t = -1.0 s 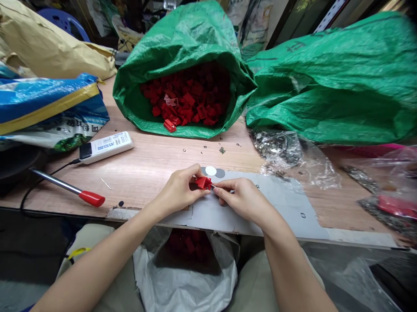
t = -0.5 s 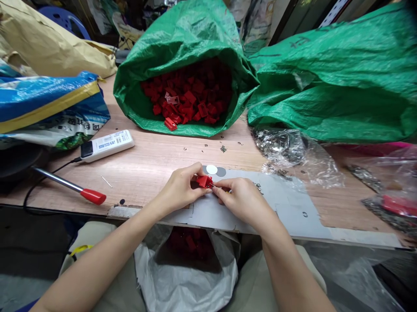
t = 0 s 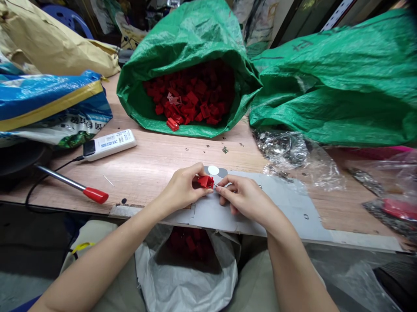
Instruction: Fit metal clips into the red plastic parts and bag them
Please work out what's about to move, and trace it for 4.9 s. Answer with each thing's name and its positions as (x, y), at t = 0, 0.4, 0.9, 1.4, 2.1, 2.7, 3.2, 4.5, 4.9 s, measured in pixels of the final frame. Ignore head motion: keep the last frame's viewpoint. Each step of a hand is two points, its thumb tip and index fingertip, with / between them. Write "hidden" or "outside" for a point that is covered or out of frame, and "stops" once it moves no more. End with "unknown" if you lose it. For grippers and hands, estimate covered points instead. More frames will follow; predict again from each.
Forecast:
red plastic part: (206, 182) (206, 182) (206, 182) (206, 183) (206, 182) (206, 184) (200, 168) (199, 169) hidden
small yellow-handled screwdriver: (223, 187) (223, 187) (222, 188) (221, 188) (223, 187) (221, 186) (224, 174) (216, 176) (225, 156)
left hand: (211, 190)/(203, 181) (212, 190)/(204, 182) (212, 191)/(204, 184) (213, 191)/(205, 184) (212, 190)/(203, 182) (211, 190)/(205, 184) (206, 168)/(202, 161) (197, 160)/(203, 171) (224, 285)/(216, 243)
right hand: (217, 187)/(219, 192) (217, 188)/(218, 194) (218, 188)/(216, 194) (218, 189)/(216, 193) (217, 187)/(217, 193) (217, 187)/(216, 193) (218, 177)/(216, 172) (213, 174)/(205, 163) (218, 154)/(221, 143)

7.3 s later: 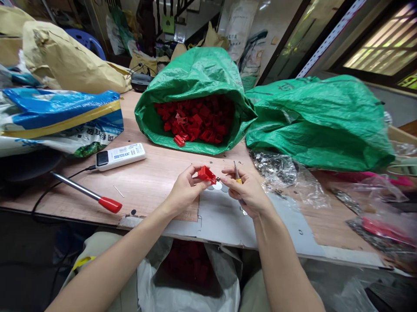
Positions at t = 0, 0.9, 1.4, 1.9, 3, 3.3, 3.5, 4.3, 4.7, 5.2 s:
red plastic part: (207, 175) (209, 192) (208, 188) (206, 188) (213, 197) (213, 196) stops
small yellow-handled screwdriver: (238, 177) (233, 185) (226, 182) (221, 181) (249, 202) (247, 203) (251, 201) (252, 199) (251, 197) (252, 206)
left hand: (216, 180)/(208, 168) (212, 184)/(212, 183) (209, 182)/(210, 181) (209, 182)/(210, 181) (222, 207)/(220, 194) (222, 207)/(218, 195) (222, 207)/(214, 198) (214, 202)/(207, 193) (213, 201)/(208, 194) (214, 203)/(210, 195)
right hand: (221, 175)/(223, 172) (216, 185)/(215, 180) (218, 186)/(216, 192) (213, 184)/(213, 192) (245, 208)/(244, 212) (246, 206)/(246, 213) (250, 206)/(250, 212) (245, 208)/(251, 211) (243, 206)/(243, 207) (248, 213)/(247, 216)

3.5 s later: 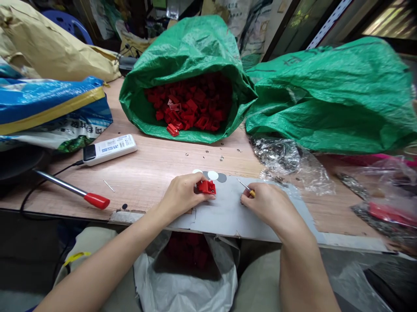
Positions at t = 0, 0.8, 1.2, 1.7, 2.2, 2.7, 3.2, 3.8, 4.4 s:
small yellow-handled screwdriver: (249, 191) (250, 189) (248, 187) (250, 196) (228, 184) (228, 183) (228, 183) (228, 181) (231, 180)
left hand: (216, 198)/(209, 189) (209, 193)/(202, 184) (208, 192)/(202, 185) (209, 194)/(205, 186) (210, 195)/(208, 187) stops
right hand: (247, 195)/(248, 202) (243, 197)/(249, 201) (240, 196)/(240, 197) (245, 203)/(244, 206) (215, 190)/(216, 191) (213, 190)/(222, 188) (213, 191)/(223, 188) (213, 189)/(224, 185) (214, 185)/(225, 184)

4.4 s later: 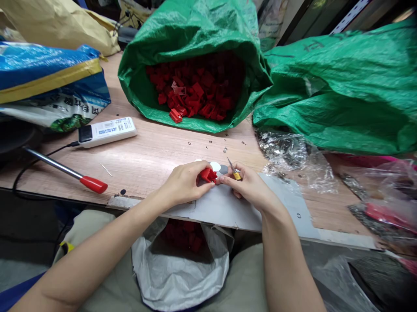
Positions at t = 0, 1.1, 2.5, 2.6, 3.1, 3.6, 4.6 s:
small yellow-handled screwdriver: (235, 172) (230, 175) (226, 182) stops
right hand: (217, 176)/(229, 176) (219, 173)/(221, 178) (223, 182)/(213, 187) (223, 182)/(215, 190) (224, 184)/(216, 190) (223, 180)/(214, 186) (221, 180)/(213, 187)

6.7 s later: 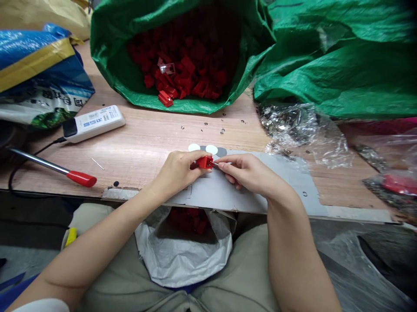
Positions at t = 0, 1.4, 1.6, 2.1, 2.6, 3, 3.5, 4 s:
red plastic part: (205, 162) (205, 163) (205, 162) (206, 163) (206, 164) (206, 164) (206, 162) (199, 148)
small yellow-handled screwdriver: (222, 164) (225, 165) (225, 165) (227, 168) (225, 168) (227, 169) (222, 168) (224, 150)
left hand: (206, 169)/(212, 157) (207, 170)/(211, 158) (207, 170)/(211, 159) (206, 170)/(213, 159) (206, 170)/(213, 159) (205, 169)/(213, 158) (207, 168)/(214, 159) (202, 136)/(202, 143)
right hand: (216, 164)/(210, 167) (219, 166)/(212, 164) (221, 167)/(213, 163) (222, 167)/(213, 165) (221, 168)/(211, 170) (222, 167)/(213, 165) (219, 167)/(212, 168) (220, 153)/(217, 141)

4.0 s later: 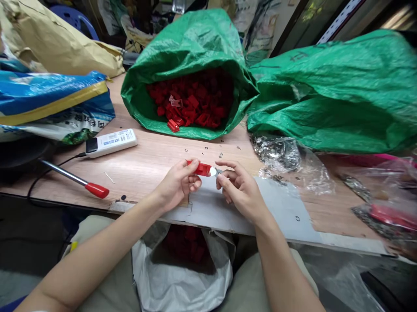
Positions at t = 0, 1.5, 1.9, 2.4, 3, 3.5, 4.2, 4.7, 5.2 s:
small yellow-handled screwdriver: (221, 172) (209, 179) (207, 177) (209, 177) (208, 182) (209, 176) (209, 182) (211, 182) (224, 182)
left hand: (203, 160)/(203, 165) (199, 156)/(202, 169) (195, 161)/(201, 171) (194, 162)/(202, 170) (197, 166)/(202, 175) (196, 165)/(200, 173) (198, 168)/(202, 173) stops
right hand: (218, 175)/(215, 164) (207, 180)/(202, 159) (206, 182)/(201, 163) (206, 178)/(198, 164) (207, 184)/(199, 172) (211, 175)/(207, 176) (205, 185)/(201, 164) (209, 181)/(198, 167) (205, 178)/(204, 168)

